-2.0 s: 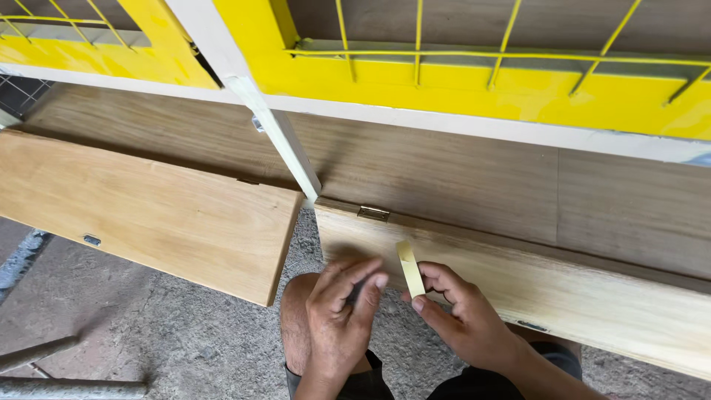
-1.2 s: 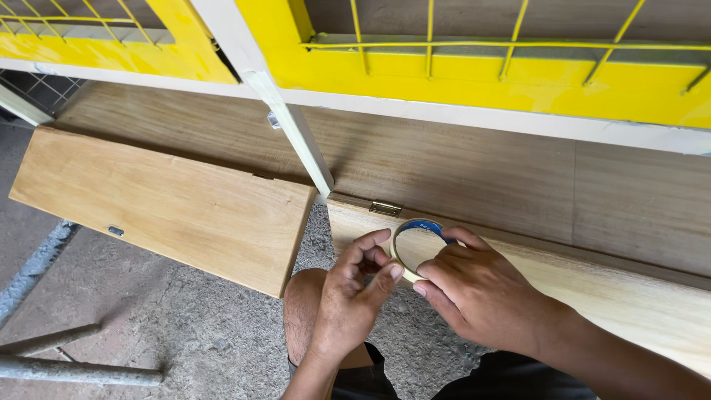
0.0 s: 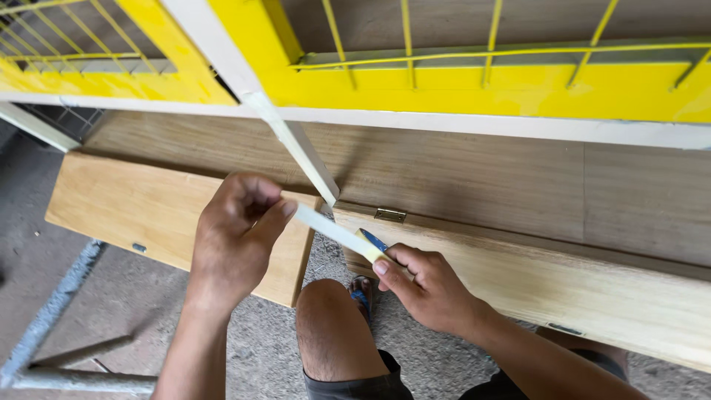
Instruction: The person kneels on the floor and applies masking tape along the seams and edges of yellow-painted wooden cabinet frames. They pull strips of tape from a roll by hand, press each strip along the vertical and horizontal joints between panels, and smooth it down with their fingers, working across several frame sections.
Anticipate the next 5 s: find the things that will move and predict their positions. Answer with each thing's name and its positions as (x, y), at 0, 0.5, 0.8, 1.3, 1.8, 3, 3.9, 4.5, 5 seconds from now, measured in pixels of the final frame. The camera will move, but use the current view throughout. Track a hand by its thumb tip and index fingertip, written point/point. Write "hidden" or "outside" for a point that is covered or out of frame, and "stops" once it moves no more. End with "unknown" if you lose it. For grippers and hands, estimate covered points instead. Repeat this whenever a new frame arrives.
masking tape roll with blue core: (375, 247) (407, 243) (407, 222) (387, 240) (361, 250) (346, 238) (350, 238) (703, 231) (673, 255)
strip of masking tape: (330, 229) (347, 238) (349, 220) (335, 211) (319, 201) (299, 191) (297, 191) (456, 288) (541, 283)
left hand: (292, 201)/(281, 196) (294, 221)/(283, 216) (290, 205)/(277, 204) (279, 178)/(264, 178) (286, 149)/(273, 150) (267, 139)/(255, 140) (258, 140)/(246, 141) (381, 256)/(371, 247) (560, 295)/(544, 248)
right hand: (382, 266)/(381, 273) (396, 259)/(406, 274) (408, 244)/(415, 254) (392, 250)/(392, 262) (351, 247)/(351, 267) (331, 234)/(330, 257) (334, 232)/(327, 253) (576, 288)/(622, 310) (607, 310)/(657, 325)

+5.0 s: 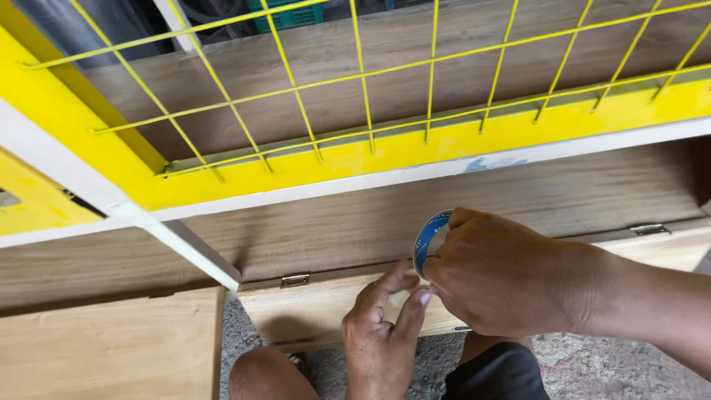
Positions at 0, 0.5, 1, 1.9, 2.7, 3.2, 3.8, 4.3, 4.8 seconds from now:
masking tape roll with blue core: (434, 241) (425, 314) (481, 195) (452, 218) (452, 218) (452, 218) (452, 218) hidden hidden
strip of masking tape: (409, 291) (397, 338) (359, 311) (299, 345) (269, 291) (222, 274) (206, 270) (193, 253) (212, 272)
left hand: (426, 295)/(406, 264) (403, 296)/(409, 297) (341, 313)/(339, 297) (302, 349)/(296, 323) (208, 298)/(202, 309) (157, 258)/(148, 266) (148, 248)/(143, 250) (140, 236)/(130, 233) (141, 254)/(141, 245)
right hand: (449, 293)/(477, 291) (445, 366)/(464, 352) (450, 232)/(455, 210) (311, 317)/(310, 312) (324, 278)/(324, 281) (273, 287)/(266, 265) (253, 287)/(253, 282) (252, 275)/(254, 273) (280, 293)/(280, 292)

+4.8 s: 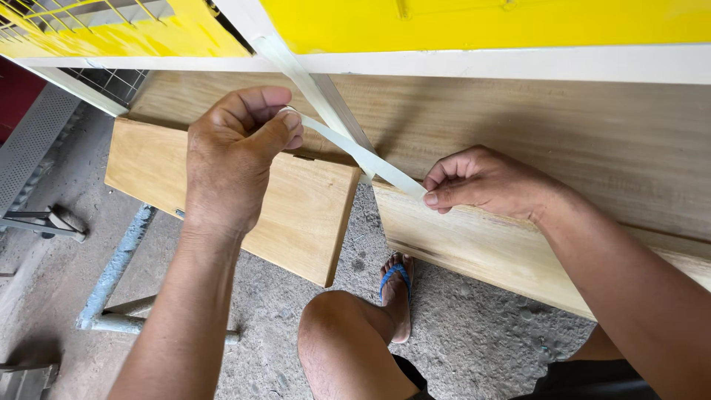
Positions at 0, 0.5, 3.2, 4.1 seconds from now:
strip of masking tape: (361, 154) (351, 136) (361, 138) (354, 121)
left hand: (291, 114)/(293, 101) (291, 92)/(288, 94) (314, 104)/(305, 112) (329, 79)/(308, 97)
right hand: (428, 202)/(427, 199) (404, 185)/(406, 172) (381, 170)/(388, 141) (362, 132)/(373, 111)

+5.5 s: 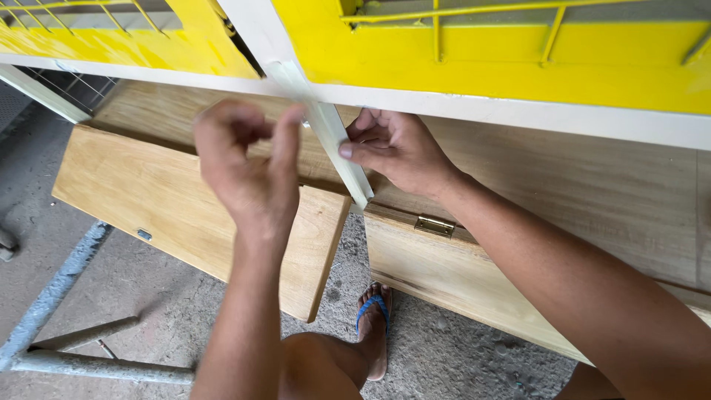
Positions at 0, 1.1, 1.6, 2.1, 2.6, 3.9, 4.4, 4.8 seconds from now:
left hand: (289, 103)/(250, 106) (339, 134)/(314, 122) (343, 158)/(323, 142) (364, 172)/(327, 143) (372, 182)/(330, 150) (357, 171)/(337, 148) (325, 115)/(308, 116) (319, 123)/(310, 122)
right hand: (346, 147)/(356, 133) (354, 128)/(346, 114) (362, 170)/(359, 159) (372, 192)/(370, 176) (379, 184)/(383, 178) (368, 166)/(383, 152) (339, 121)/(328, 94) (341, 124)/(336, 107)

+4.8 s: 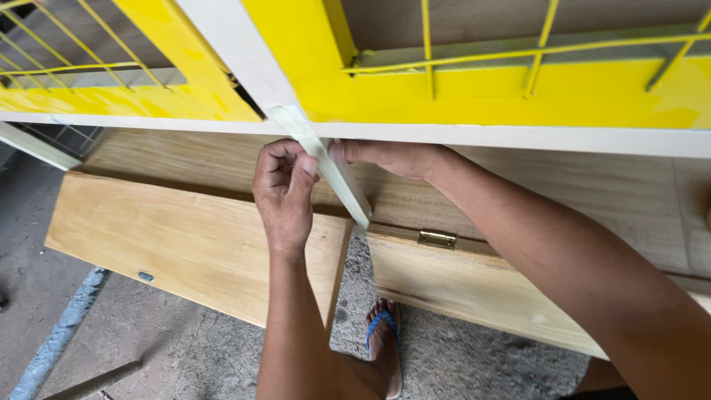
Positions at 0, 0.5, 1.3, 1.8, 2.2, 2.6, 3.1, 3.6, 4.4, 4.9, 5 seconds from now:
masking tape roll with blue core: hidden outside outside outside outside (662, 281) (627, 330) (633, 346) (398, 289) (395, 263) (397, 279)
strip of masking tape: hidden hidden hidden hidden hidden hidden hidden hidden (353, 257) (340, 211) (339, 218)
left hand: (316, 154)/(306, 153) (319, 159)/(318, 164) (321, 145)/(306, 140) (310, 141)/(301, 134) (304, 224)/(298, 215) (562, 300)/(566, 292) (624, 368)/(588, 257) (588, 349)/(606, 314) (336, 231)/(323, 222) (302, 157)/(288, 159) (302, 153)/(290, 159)
right hand: (336, 153)/(329, 135) (367, 222)/(378, 201) (328, 135)/(317, 112) (366, 162)/(373, 151) outside (658, 328)/(642, 308) (611, 380)/(603, 357) (608, 396)/(602, 373) (363, 280)/(383, 297) (372, 265)/(368, 280) (373, 268)/(368, 286)

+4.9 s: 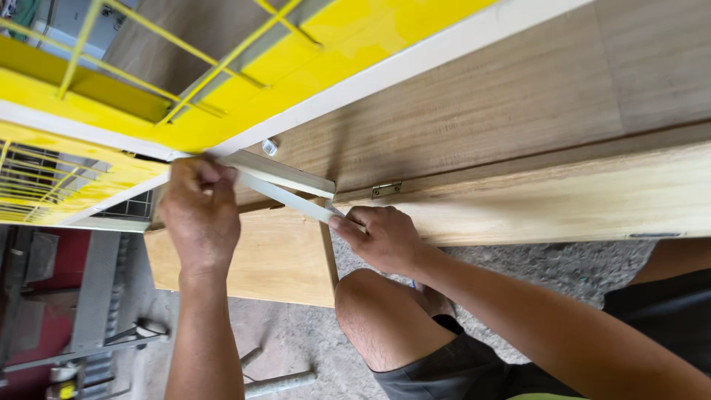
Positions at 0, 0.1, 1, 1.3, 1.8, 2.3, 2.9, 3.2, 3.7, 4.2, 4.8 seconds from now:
masking tape roll with blue core: (347, 221) (360, 232) (351, 220) (351, 218) (352, 216) (423, 232) (488, 168) (503, 186) (576, 165) (622, 227) outside
strip of masking tape: (284, 197) (287, 202) (277, 201) (280, 201) (281, 199) (313, 251) (402, 233) (488, 240) (538, 296) (476, 219) (418, 219)
left hand: (229, 169)/(213, 178) (226, 166)/(213, 177) (208, 185)/(195, 196) (216, 176)/(203, 187) (220, 176)/(205, 187) (220, 275)/(203, 285) (319, 261)/(302, 246) (476, 276)/(437, 233) (558, 210)/(554, 191) (482, 176)/(492, 172) (423, 233)/(425, 217)
right hand: (335, 229)/(346, 240) (341, 230)/(352, 244) (338, 218)/(345, 243) (338, 217)/(344, 244) (340, 216)/(349, 247) (402, 243)/(417, 250) (519, 206)/(587, 212) (575, 222)/(645, 231) (617, 218)/(644, 208) (660, 220)/(645, 204) (432, 221)/(417, 198)

